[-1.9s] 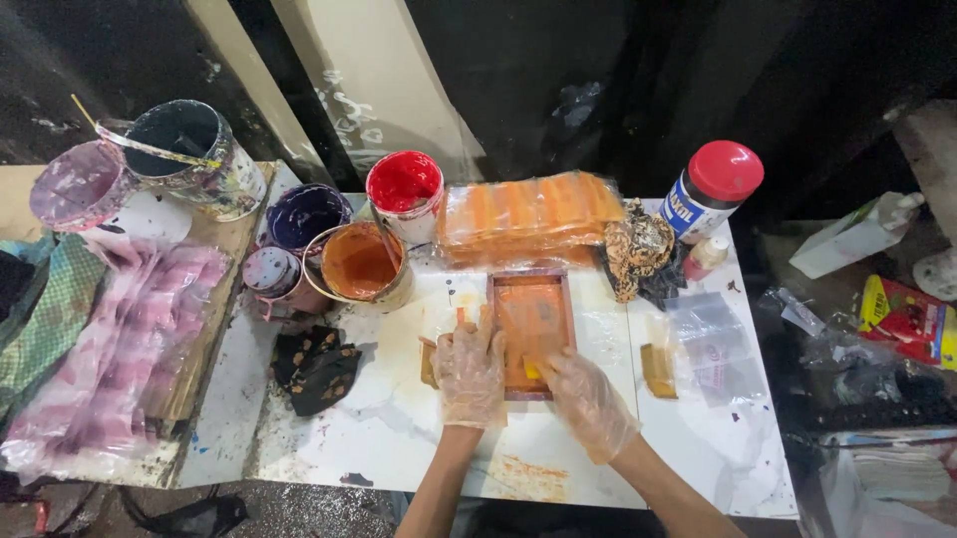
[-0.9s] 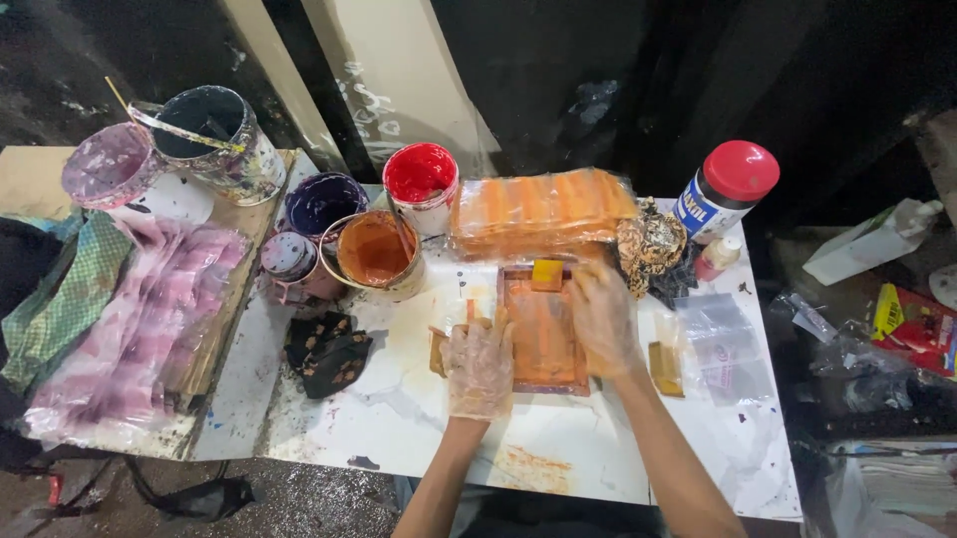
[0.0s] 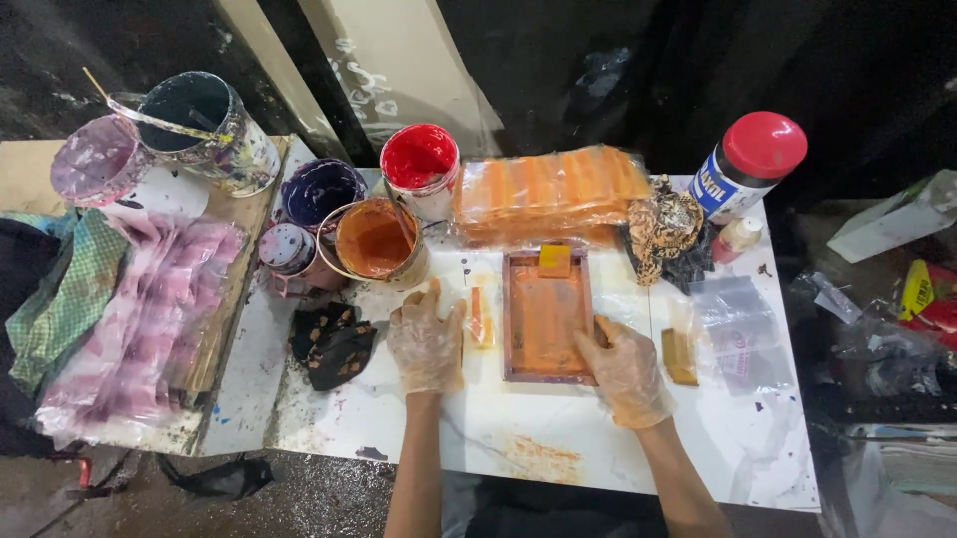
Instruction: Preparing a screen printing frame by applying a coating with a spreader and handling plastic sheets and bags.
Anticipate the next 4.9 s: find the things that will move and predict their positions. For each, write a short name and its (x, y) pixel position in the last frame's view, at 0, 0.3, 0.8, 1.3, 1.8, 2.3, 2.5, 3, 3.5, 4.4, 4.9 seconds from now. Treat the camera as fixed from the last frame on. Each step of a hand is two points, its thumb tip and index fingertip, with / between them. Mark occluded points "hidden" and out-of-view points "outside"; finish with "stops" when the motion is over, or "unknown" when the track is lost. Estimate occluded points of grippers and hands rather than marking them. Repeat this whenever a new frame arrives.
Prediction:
wooden screen printing frame: (547, 317) (549, 317) (584, 304) (634, 305) (653, 302) (587, 319) (573, 319) (584, 320) stops
small yellow squeegee: (555, 260) (555, 260) (595, 242) (649, 239) (663, 228) (596, 252) (580, 261) (591, 263) (591, 263) (584, 260) (596, 276)
left hand: (463, 303)/(435, 291) (464, 303)/(439, 289) (461, 302)/(440, 287) (456, 304)/(434, 290) (463, 311)/(445, 285) (448, 344)/(447, 300) (452, 335)/(446, 295) (459, 322)/(444, 294) (457, 308)/(441, 292) (552, 319)/(541, 303) (552, 318)/(541, 307)
right hand: (577, 337)/(593, 322) (585, 335)/(594, 325) (619, 324)/(630, 317) (671, 328)/(688, 313) (687, 329)/(706, 312) (631, 338)/(637, 329) (618, 344)/(617, 341) (621, 337)/(628, 337) (619, 339)/(625, 338) (599, 265)/(589, 255) (594, 284)/(595, 280)

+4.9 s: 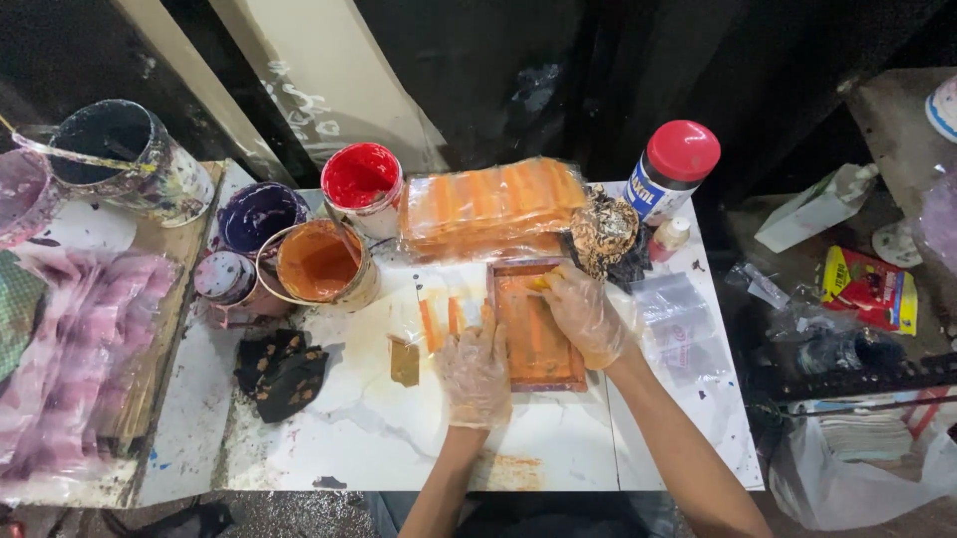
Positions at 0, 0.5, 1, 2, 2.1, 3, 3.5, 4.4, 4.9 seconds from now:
small yellow squeegee: (544, 282) (532, 339) (524, 307) (550, 286) (545, 294) (517, 313) (538, 351) (525, 325) (538, 347)
right hand: (543, 290)/(544, 286) (545, 357)/(537, 347) (528, 310)/(524, 310) (548, 298)/(553, 304) (545, 303)/(546, 304) (529, 312)/(514, 312) (556, 359)/(544, 358) (541, 333)/(518, 328) (565, 350)/(539, 339)

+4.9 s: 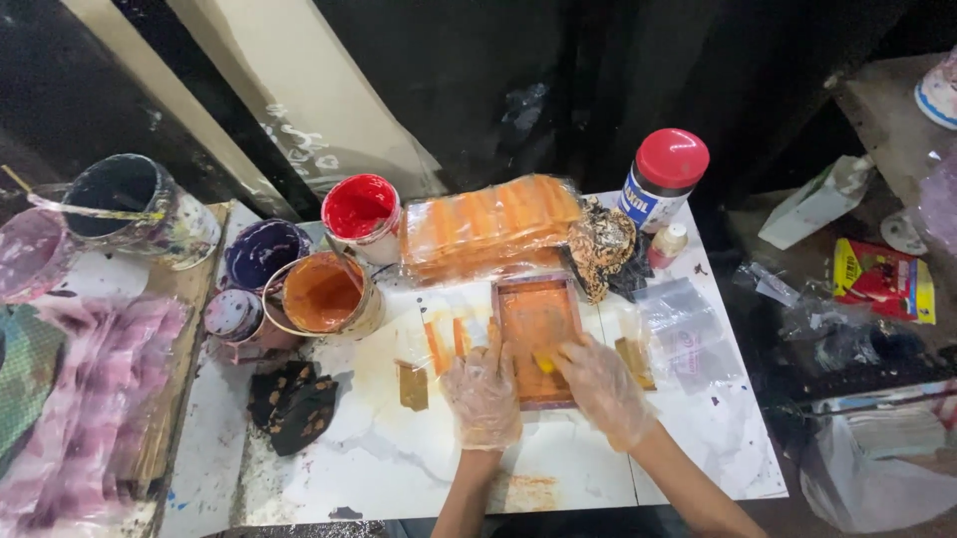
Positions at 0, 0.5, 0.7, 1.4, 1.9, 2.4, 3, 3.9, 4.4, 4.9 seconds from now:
small yellow squeegee: (546, 362) (548, 309) (545, 319) (520, 313) (556, 380) (542, 318) (536, 325) (543, 391) (536, 288) (538, 287)
right hand: (574, 362)/(546, 353) (546, 321)/(561, 330) (550, 325)/(554, 330) (526, 318)/(522, 319) (578, 377)/(557, 370) (568, 309)/(571, 295) (554, 323)/(537, 322) (556, 386)/(559, 400) (543, 288)/(541, 284) (561, 324)/(562, 309)

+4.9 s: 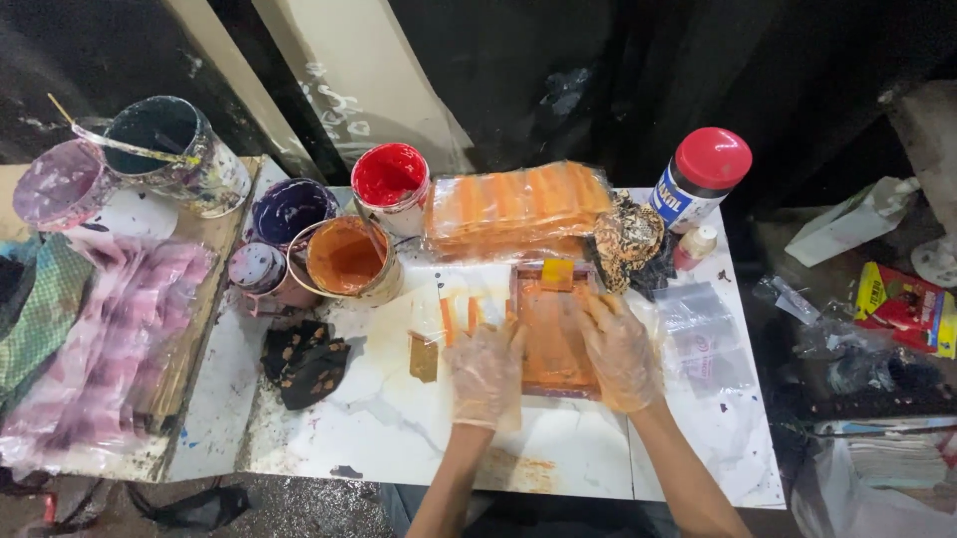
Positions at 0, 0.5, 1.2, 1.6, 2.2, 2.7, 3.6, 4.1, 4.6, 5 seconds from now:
wooden screen printing frame: (555, 329) (555, 331) (571, 322) (601, 333) (538, 415) stops
small yellow squeegee: (558, 273) (558, 273) (568, 254) (582, 256) (479, 393) stops
clear plastic sheet with orange stripes: (477, 314) (477, 314) (493, 326) (497, 323) (502, 319) (502, 318) (528, 202) (597, 191) (545, 184) (519, 189)
left hand: (522, 327)/(508, 318) (432, 344)/(432, 325) (434, 312)/(426, 321) (423, 315)/(415, 323) (419, 316)/(406, 309) (418, 314)/(408, 306) (459, 176)/(459, 158) (545, 278)/(527, 196) (478, 215)/(444, 172) (435, 183)/(426, 162)
right hand: (578, 314)/(581, 299) (588, 333)/(599, 324) (604, 323)/(610, 308) (634, 316)/(634, 295) (557, 351)/(544, 346) (575, 303)/(564, 295) (598, 162)/(586, 133) (623, 116)/(623, 70) (640, 115)/(637, 69) (598, 142)/(600, 120)

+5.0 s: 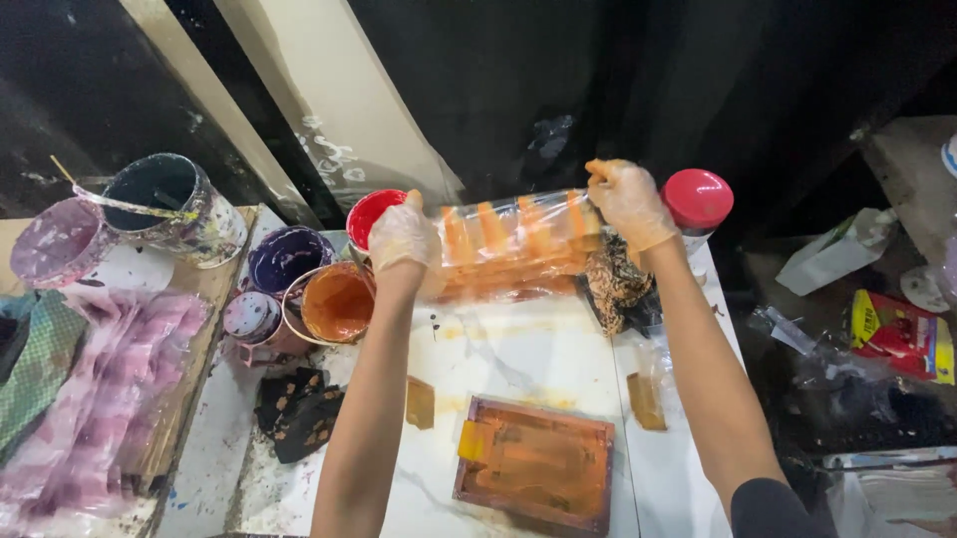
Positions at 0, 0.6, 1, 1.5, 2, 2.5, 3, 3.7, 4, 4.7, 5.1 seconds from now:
blank clear plastic sheet: (703, 367) (703, 367) (703, 367) (703, 367) (703, 367) (703, 367) (703, 367) (705, 363) (700, 358) (698, 363) (690, 330)
left hand: (429, 227)/(420, 207) (420, 217)/(425, 197) (435, 219)/(448, 180) (596, 277)/(592, 267) (567, 317)/(582, 319) (592, 328)/(590, 338) (687, 305)/(682, 306) (655, 297)/(651, 306) (682, 311)/(679, 317) (671, 337)/(668, 332) (636, 285)/(631, 292)
right hand: (586, 185)/(587, 164) (578, 202)/(581, 182) (574, 187)/(587, 168) (544, 194)/(585, 153) (545, 216)/(538, 223) (589, 243)/(580, 289) (747, 329)/(741, 334) (695, 431)/(693, 419) (709, 385)/(704, 379) (724, 354)/(715, 367) (744, 351)/(740, 366)

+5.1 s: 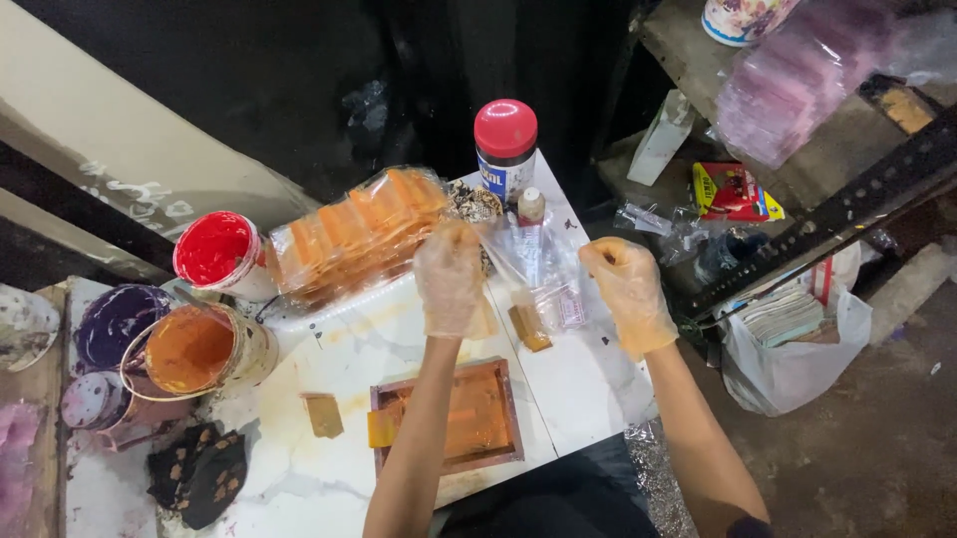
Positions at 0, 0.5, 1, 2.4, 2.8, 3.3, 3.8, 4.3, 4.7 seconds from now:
blank clear plastic sheet: (526, 254) (451, 176) (522, 246) (374, 162) (399, 205) (372, 297) (383, 334) (384, 339) (394, 339)
clear plastic bag with pink label: (565, 306) (562, 304) (565, 308) (546, 298) (490, 320) stops
left hand: (474, 228)/(476, 235) (410, 191)/(415, 207) (489, 235)/(485, 232) (366, 202)/(334, 218) (392, 219)/(371, 230) (303, 303)/(286, 313) (327, 376)/(309, 364) (297, 380)/(308, 395) (314, 377)/(312, 388)
right hand: (581, 255)/(581, 270) (561, 271)/(570, 270) (551, 250)/(545, 233) (560, 255)/(582, 234) (519, 278)/(509, 233) (424, 313)/(421, 306) (436, 304)/(428, 297) (432, 279)/(422, 278) (448, 304)/(443, 290)

